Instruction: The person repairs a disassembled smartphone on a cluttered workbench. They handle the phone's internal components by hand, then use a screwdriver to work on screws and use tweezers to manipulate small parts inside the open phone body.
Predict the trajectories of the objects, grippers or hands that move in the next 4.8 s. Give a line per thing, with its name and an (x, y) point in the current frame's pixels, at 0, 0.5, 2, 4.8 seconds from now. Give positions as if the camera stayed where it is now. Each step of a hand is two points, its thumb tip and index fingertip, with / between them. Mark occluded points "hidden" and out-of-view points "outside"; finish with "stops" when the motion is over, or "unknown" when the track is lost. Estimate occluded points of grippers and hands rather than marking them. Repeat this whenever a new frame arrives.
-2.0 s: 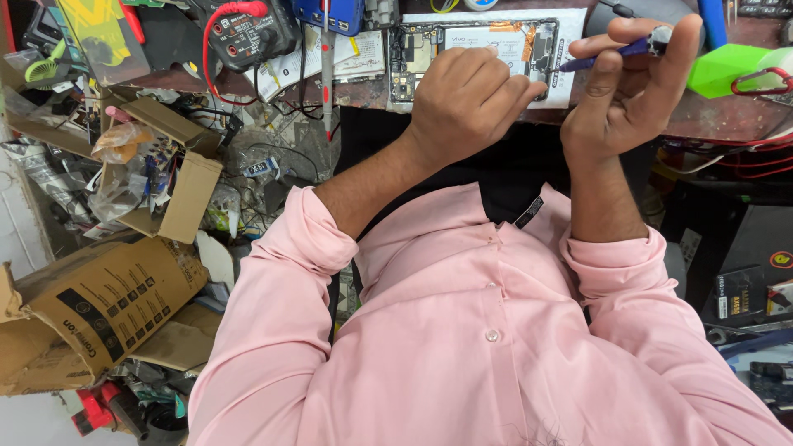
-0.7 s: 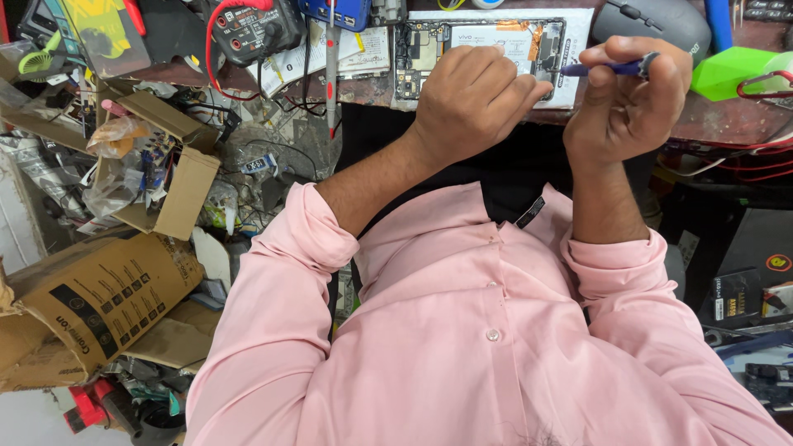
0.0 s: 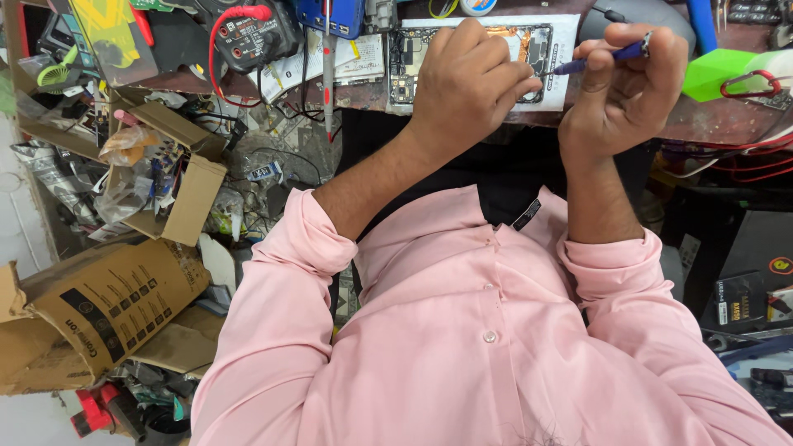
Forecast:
blue precision screwdriver: (603, 58) (603, 62) (585, 77) (638, 55)
right hand: (596, 55)/(663, 29) (599, 58)/(662, 42) (564, 89)/(625, 80) (654, 60)/(713, 38)

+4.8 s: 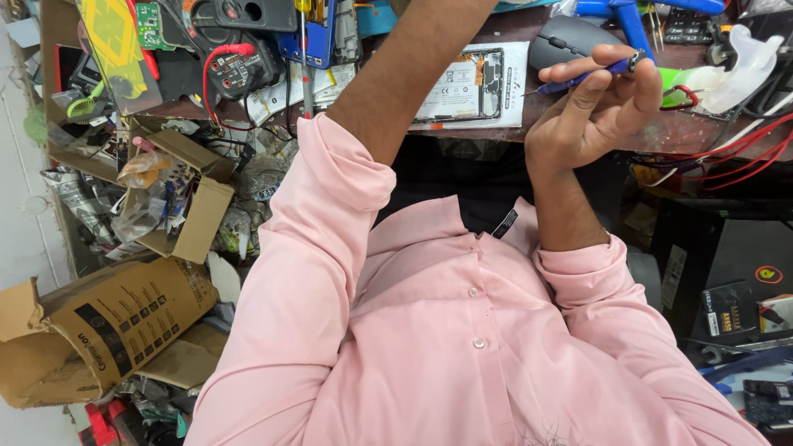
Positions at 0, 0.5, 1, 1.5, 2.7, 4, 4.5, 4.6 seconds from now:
blue precision screwdriver: (587, 77) (588, 76) (599, 99) (544, 170) (557, 132) hidden hidden hidden
right hand: (603, 80)/(649, 60) (605, 79)/(651, 59) (604, 87)/(605, 74) (520, 133)/(512, 131) (531, 112)/(531, 103) (510, 110)/(516, 99) stops

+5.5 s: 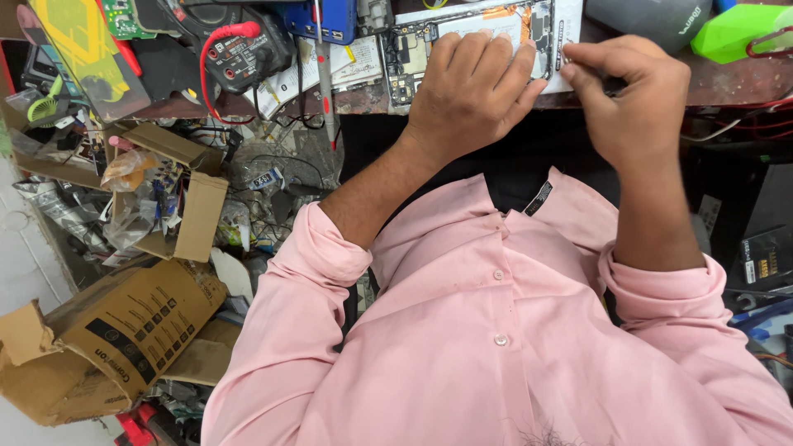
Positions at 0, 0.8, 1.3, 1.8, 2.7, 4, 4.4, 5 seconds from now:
blue precision screwdriver: (612, 84) hidden hidden hidden hidden (610, 83) (627, 73) (654, 56)
left hand: (537, 81)/(525, 42) (538, 81)/(524, 42) (538, 81)/(525, 42) (537, 81)/(525, 42) (529, 61)/(539, 43) unknown
right hand: (568, 63)/(571, 44) (560, 73)/(555, 62) (565, 66)/(564, 51) (572, 60)/(563, 48) (556, 66)/(554, 56) (561, 63)/(574, 56) (525, 120)/(545, 105) (649, 40)/(689, 14)

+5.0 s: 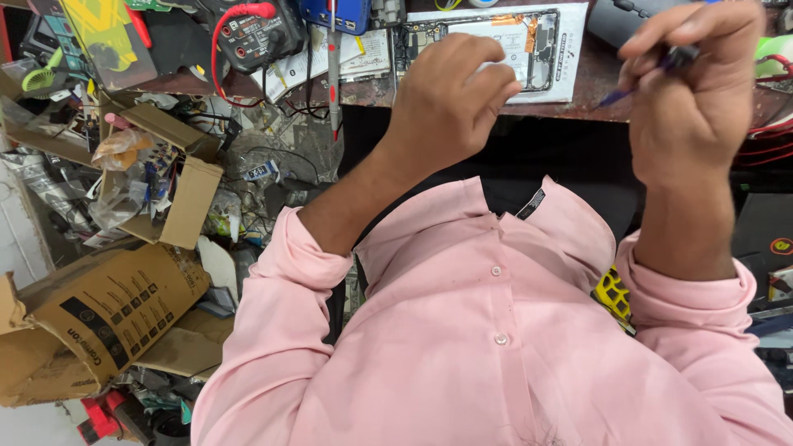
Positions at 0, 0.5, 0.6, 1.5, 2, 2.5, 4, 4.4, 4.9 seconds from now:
blue precision screwdriver: (647, 77) (584, 54) (587, 52) (588, 47) (591, 38) (584, 44) (573, 43) (581, 42) (631, 29)
left hand: (517, 92)/(502, 84) (522, 103)/(516, 91) (524, 102)/(514, 90) (527, 104)/(521, 90) (526, 105)/(519, 91) (521, 103)/(518, 93) (519, 103)/(518, 93) (520, 103)/(519, 93) (530, 104)/(516, 95)
right hand: (644, 62)/(682, 39) (575, 66)/(622, 30) (580, 66)/(629, 33) (580, 58)/(621, 24) (563, 33)/(633, 1) (542, 61)/(595, 45) (560, 51)/(601, 26) (561, 46)/(618, 26) (637, 42)/(727, 33)

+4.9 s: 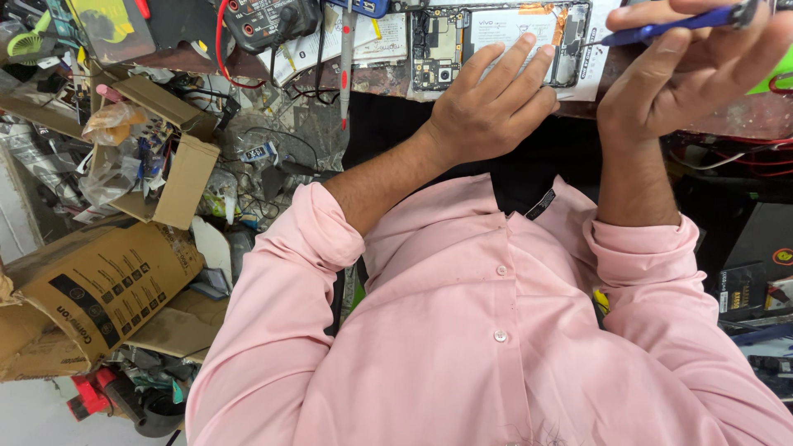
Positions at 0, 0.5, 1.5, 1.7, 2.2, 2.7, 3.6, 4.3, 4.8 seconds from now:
blue precision screwdriver: (669, 27) (628, 6) outside outside outside outside outside outside outside
left hand: (550, 101)/(535, 90) (549, 106)/(537, 91) (547, 104)/(536, 96) (550, 103)/(535, 92) (553, 103)/(535, 91) (517, 51)/(504, 42) (572, 95)/(573, 15) (561, 106)/(577, 7) (561, 108)/(575, 8)
right hand: (673, 41)/(776, 39) (665, 4)/outside outside outside outside (608, 10)/outside outside (623, 15)/outside outside

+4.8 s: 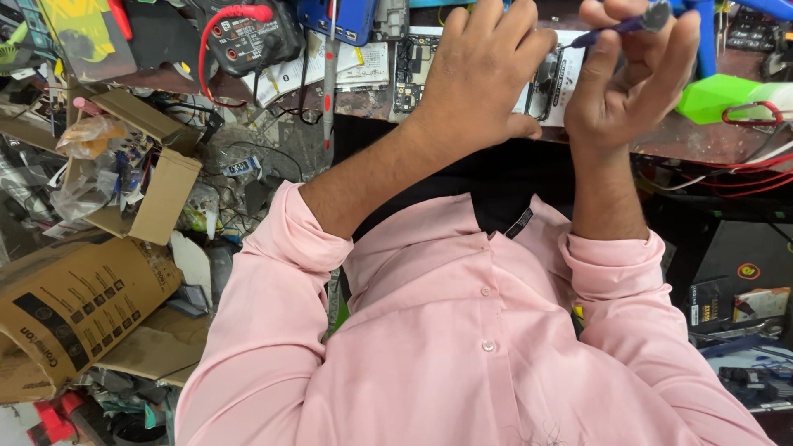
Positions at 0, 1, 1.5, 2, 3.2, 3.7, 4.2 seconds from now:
blue precision screwdriver: (617, 30) (593, 74) (591, 77) (580, 88) (618, 77) (587, 91) (577, 83)
right hand: (608, 37)/(697, 4) (584, 70)/(648, 52) (581, 71)/(633, 58) (560, 95)/(596, 86) (597, 85)/(674, 83) (577, 80)/(599, 51) (604, 101)/(615, 89)

